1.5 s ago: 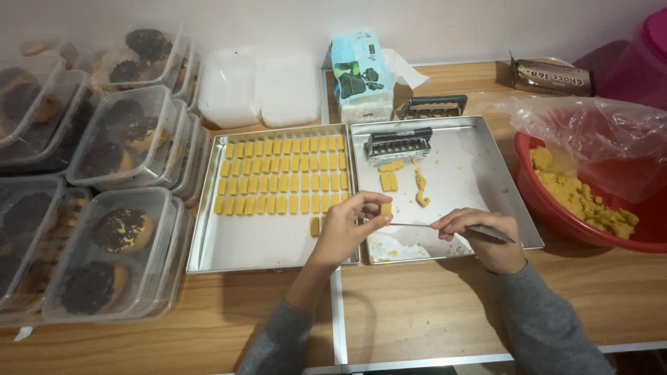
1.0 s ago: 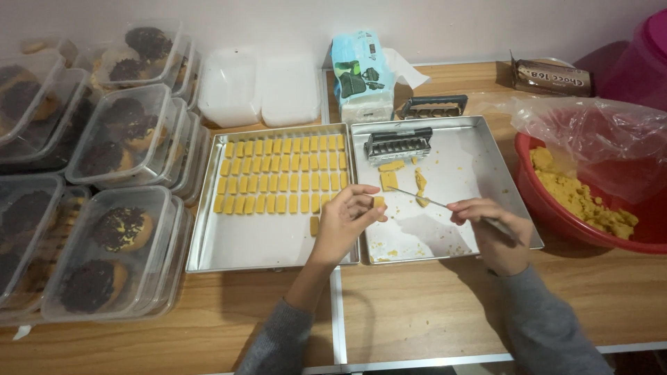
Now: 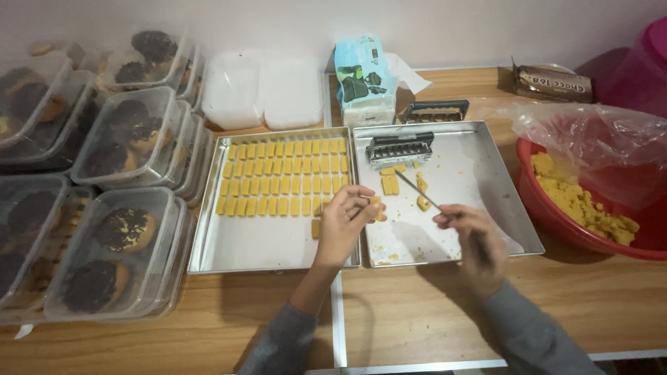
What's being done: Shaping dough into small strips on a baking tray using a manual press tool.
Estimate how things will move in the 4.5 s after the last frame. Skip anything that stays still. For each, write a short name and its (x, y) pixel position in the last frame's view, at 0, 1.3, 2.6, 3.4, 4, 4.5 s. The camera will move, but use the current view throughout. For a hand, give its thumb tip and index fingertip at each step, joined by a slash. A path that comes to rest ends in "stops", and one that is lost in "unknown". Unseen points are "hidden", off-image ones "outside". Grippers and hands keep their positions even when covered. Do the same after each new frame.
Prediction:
metal table knife: (440, 209) (408, 237) (401, 241) (405, 238) (402, 239) (400, 239)
right hand: (461, 227)/(451, 224) (413, 261)/(412, 260) (388, 270)/(398, 267) (397, 264)/(404, 271) (401, 263)/(405, 263) (399, 268)/(402, 265)

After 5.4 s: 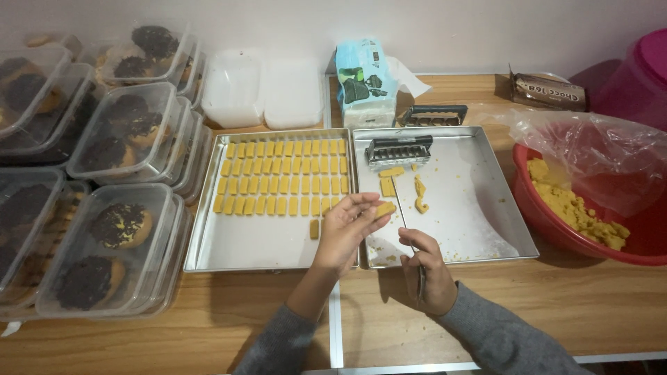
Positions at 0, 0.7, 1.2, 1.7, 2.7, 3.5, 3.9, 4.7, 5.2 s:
metal table knife: (410, 239) (402, 239) (400, 241) (415, 231) (440, 224) (446, 217) (413, 237) (398, 248) (426, 225)
yellow dough strip: (385, 209) (383, 202) (382, 212) (379, 211) (380, 220) (379, 220) (372, 210) (371, 210) (341, 210)
left hand: (377, 211)/(378, 199) (383, 214)/(377, 191) (376, 205)/(375, 198) (382, 211)/(376, 197) (387, 216)/(371, 186) (387, 217)/(375, 195) (361, 199)/(372, 192) (365, 202)/(372, 193) (343, 204)/(344, 197)
right hand: (407, 257)/(411, 264) (397, 264)/(403, 268) (397, 268)/(402, 268) (387, 301)/(413, 258) (462, 239)/(455, 238) (465, 226)/(459, 230) (410, 265)/(417, 263) (392, 279)/(404, 279) (426, 252)/(432, 254)

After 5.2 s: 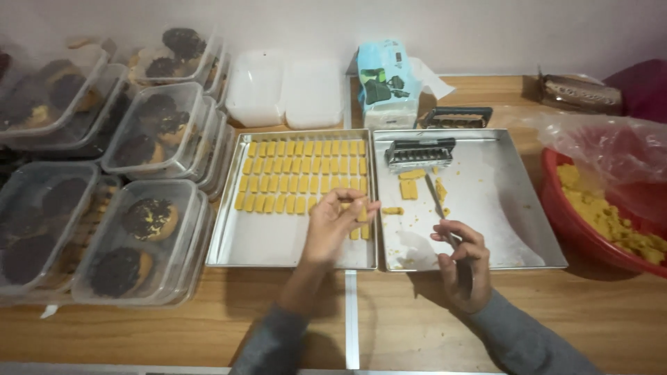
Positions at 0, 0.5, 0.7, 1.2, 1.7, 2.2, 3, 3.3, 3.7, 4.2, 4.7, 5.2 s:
metal table knife: (446, 229) (448, 227) (448, 229) (450, 228) (450, 229) (451, 229) (455, 236) (444, 242) (437, 240) (436, 235) (438, 235) (430, 227)
yellow dough strip: (361, 211) (317, 226) (315, 230) (317, 230) stops
left hand: (362, 204)/(363, 198) (321, 216)/(316, 213) (322, 221)/(317, 219) (307, 225)/(316, 221) (318, 240)/(320, 224) (318, 239)/(322, 223) (341, 225)/(342, 215) (415, 288)/(400, 265) (400, 255)/(397, 270) (403, 258)/(399, 272) (400, 263)/(401, 272) (396, 264)/(399, 272)
right hand: (445, 256)/(452, 259) (449, 251)/(456, 251) (449, 250)/(458, 250) (452, 250)/(460, 250) (452, 248)/(461, 249) (454, 248)/(462, 248) (451, 253)/(451, 238) (442, 255)/(436, 244) (432, 254)/(429, 241) (424, 255)/(428, 233) (420, 263)/(430, 237) (418, 264)/(420, 225)

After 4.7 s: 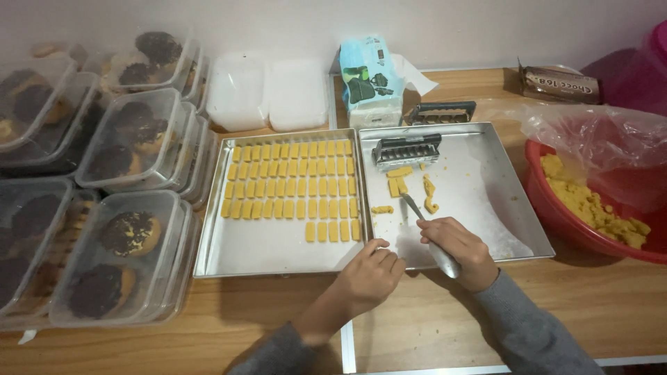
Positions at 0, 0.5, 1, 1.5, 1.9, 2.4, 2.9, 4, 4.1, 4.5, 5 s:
metal table knife: (428, 231) (421, 224) (420, 217) (439, 211) (469, 203) (475, 200) (469, 203) (453, 221) (452, 219) (452, 220) (450, 214)
yellow dough strip: (402, 184) (402, 185) (402, 174) (403, 172) (402, 181) (401, 193) (399, 205) (398, 222) (397, 221) (396, 221) (394, 217)
left hand: (392, 261)/(394, 270) (388, 262)/(392, 271) (387, 261)/(392, 268) (381, 253)/(397, 236) (402, 174)/(398, 167) (393, 172)/(395, 157) (397, 206)/(398, 195) (403, 221)/(387, 193) (402, 221)/(387, 193) (402, 220)/(388, 194) (387, 204)/(385, 196)
right hand: (412, 260)/(421, 234) (411, 262)/(411, 222) (420, 250)/(409, 211) (434, 228)/(430, 206) (468, 205)/(458, 195) (473, 203)/(464, 193) (470, 209)/(458, 200) (462, 224)/(454, 226) (462, 222)/(456, 224) (462, 225)/(457, 226) (470, 223)/(450, 228)

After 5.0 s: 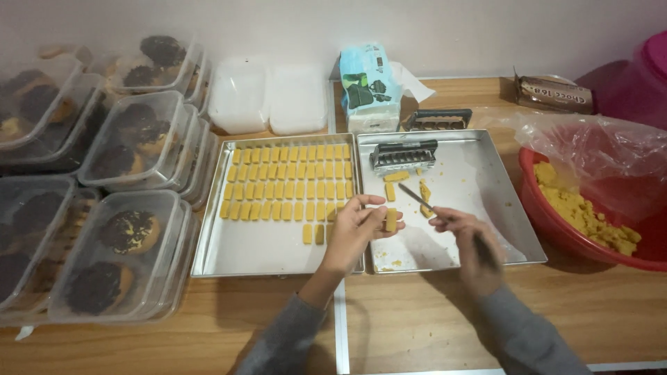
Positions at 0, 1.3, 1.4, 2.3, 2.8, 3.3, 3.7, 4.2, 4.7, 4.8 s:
metal table knife: (446, 219) (415, 241) (413, 241) (411, 246) (425, 232) (441, 228) stops
yellow dough strip: (391, 221) (393, 214) (391, 214) (387, 212) stops
left hand: (384, 208)/(383, 200) (385, 211)/(384, 201) (386, 211)/(383, 202) (382, 208)/(377, 200) (371, 200)/(372, 198) (379, 204)/(371, 197) (383, 205)/(375, 198) (378, 202)/(377, 196) (373, 200)/(376, 197) (379, 206)/(376, 198)
right hand: (465, 228)/(446, 233) (417, 269)/(417, 264) (414, 269)/(416, 264) (406, 273)/(413, 269) (431, 263)/(429, 263) (475, 212)/(454, 224) (473, 207)/(460, 224) (472, 207)/(456, 222) stops

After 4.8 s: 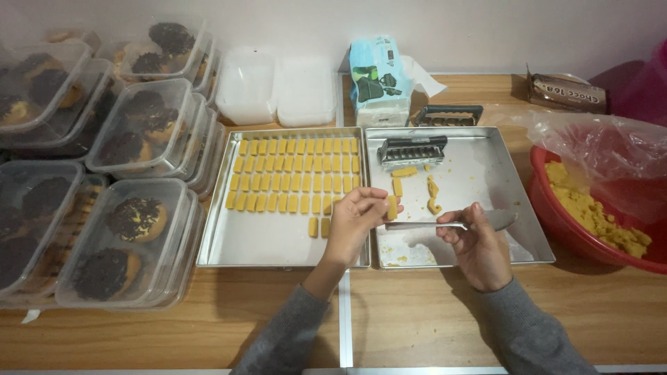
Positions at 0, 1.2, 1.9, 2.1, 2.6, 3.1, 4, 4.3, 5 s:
metal table knife: (450, 224) (462, 223) (463, 222) (464, 223) (463, 222) (463, 222) (466, 222) (467, 222) (467, 216)
yellow dough strip: (392, 207) (304, 219) (300, 227) stops
left hand: (387, 201)/(384, 193) (305, 215)/(298, 201) (300, 223)/(298, 214) (300, 224)/(298, 215) (298, 224)/(299, 216) (302, 240)/(304, 219) (297, 235)/(306, 220) (298, 235)/(306, 220) (302, 226)/(300, 211)
right hand: (478, 205)/(461, 222) (485, 204)/(473, 217) (484, 203)/(474, 217) (485, 203)/(476, 218) (483, 203)/(474, 217) (483, 203)/(475, 218) (484, 203)/(475, 217) (486, 203)/(473, 216) (460, 209)/(467, 211)

